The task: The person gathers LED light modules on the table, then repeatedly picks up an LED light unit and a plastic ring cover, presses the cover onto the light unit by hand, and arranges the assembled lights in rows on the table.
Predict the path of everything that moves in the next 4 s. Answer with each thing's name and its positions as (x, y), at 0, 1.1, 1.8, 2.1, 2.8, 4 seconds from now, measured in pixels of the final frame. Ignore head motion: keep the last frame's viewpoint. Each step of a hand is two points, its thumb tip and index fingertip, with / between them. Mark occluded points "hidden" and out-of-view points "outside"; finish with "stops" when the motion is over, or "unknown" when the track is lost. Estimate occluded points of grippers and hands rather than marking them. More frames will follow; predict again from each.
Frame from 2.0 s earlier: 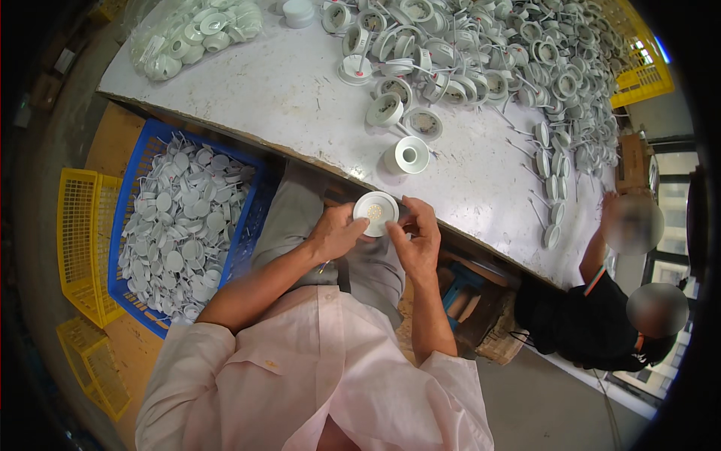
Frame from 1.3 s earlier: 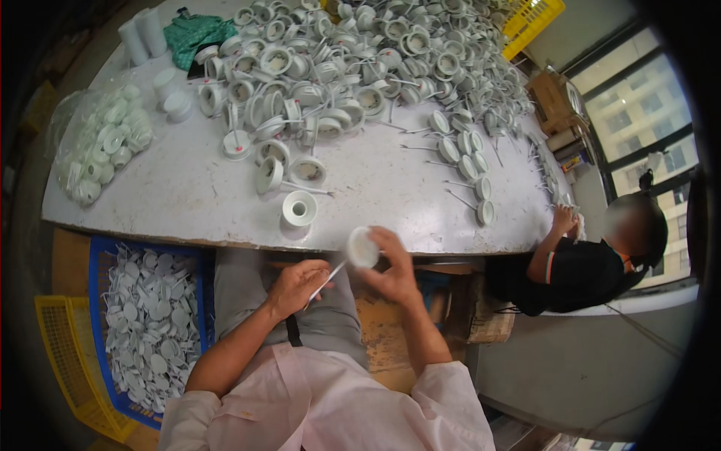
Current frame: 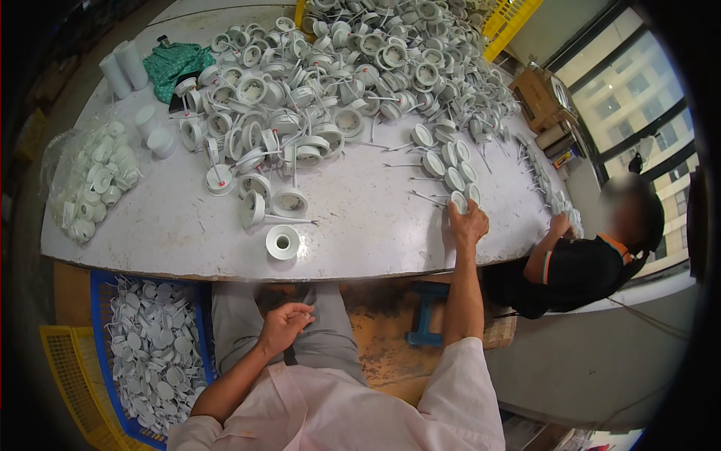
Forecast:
round white LED light unit with wire: (348, 121) (352, 119) (423, 208) (355, 332) (351, 320) (299, 313)
left hand: (305, 316)/(309, 311) (284, 323)/(288, 316) (322, 338)/(318, 312) (354, 352)/(350, 317) (340, 336)/(343, 324) (304, 327)/(303, 312)
right hand: (450, 208)/(469, 202) (363, 118)/(368, 117) (430, 203)/(426, 207) (362, 313)/(361, 307) (369, 322)/(367, 305) (340, 305)/(345, 287)

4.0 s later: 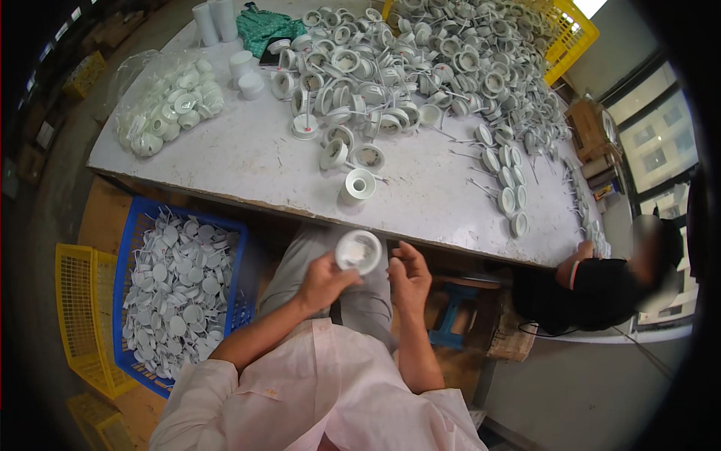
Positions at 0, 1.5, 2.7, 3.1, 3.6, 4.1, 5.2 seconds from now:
round white LED light unit with wire: (358, 253) (272, 150) (279, 154) (272, 163) (244, 174) (266, 173) (321, 254)
left hand: (356, 272)/(357, 259) (278, 160)/(278, 161) (284, 168)/(283, 166) (272, 175)/(276, 175) (244, 188)/(251, 185) (261, 196)/(271, 183) (316, 267)/(321, 259)
right hand: (393, 261)/(400, 246) (407, 325)/(411, 322) (398, 313)/(400, 308) (440, 233)/(444, 223) (431, 215)/(435, 202) (428, 217)/(433, 206) (354, 207)/(373, 169)

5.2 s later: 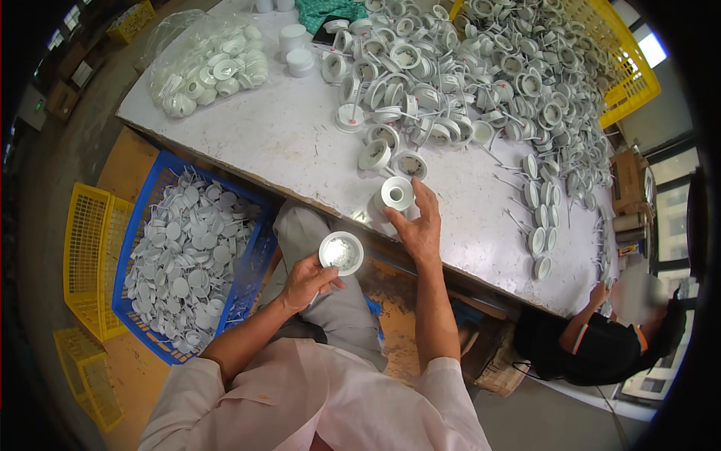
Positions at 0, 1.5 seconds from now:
round white LED light unit with wire: (341, 254) (356, 251)
white plastic ring cover: (397, 193) (448, 228)
right hand: (387, 213)/(415, 179) (463, 240)/(446, 220)

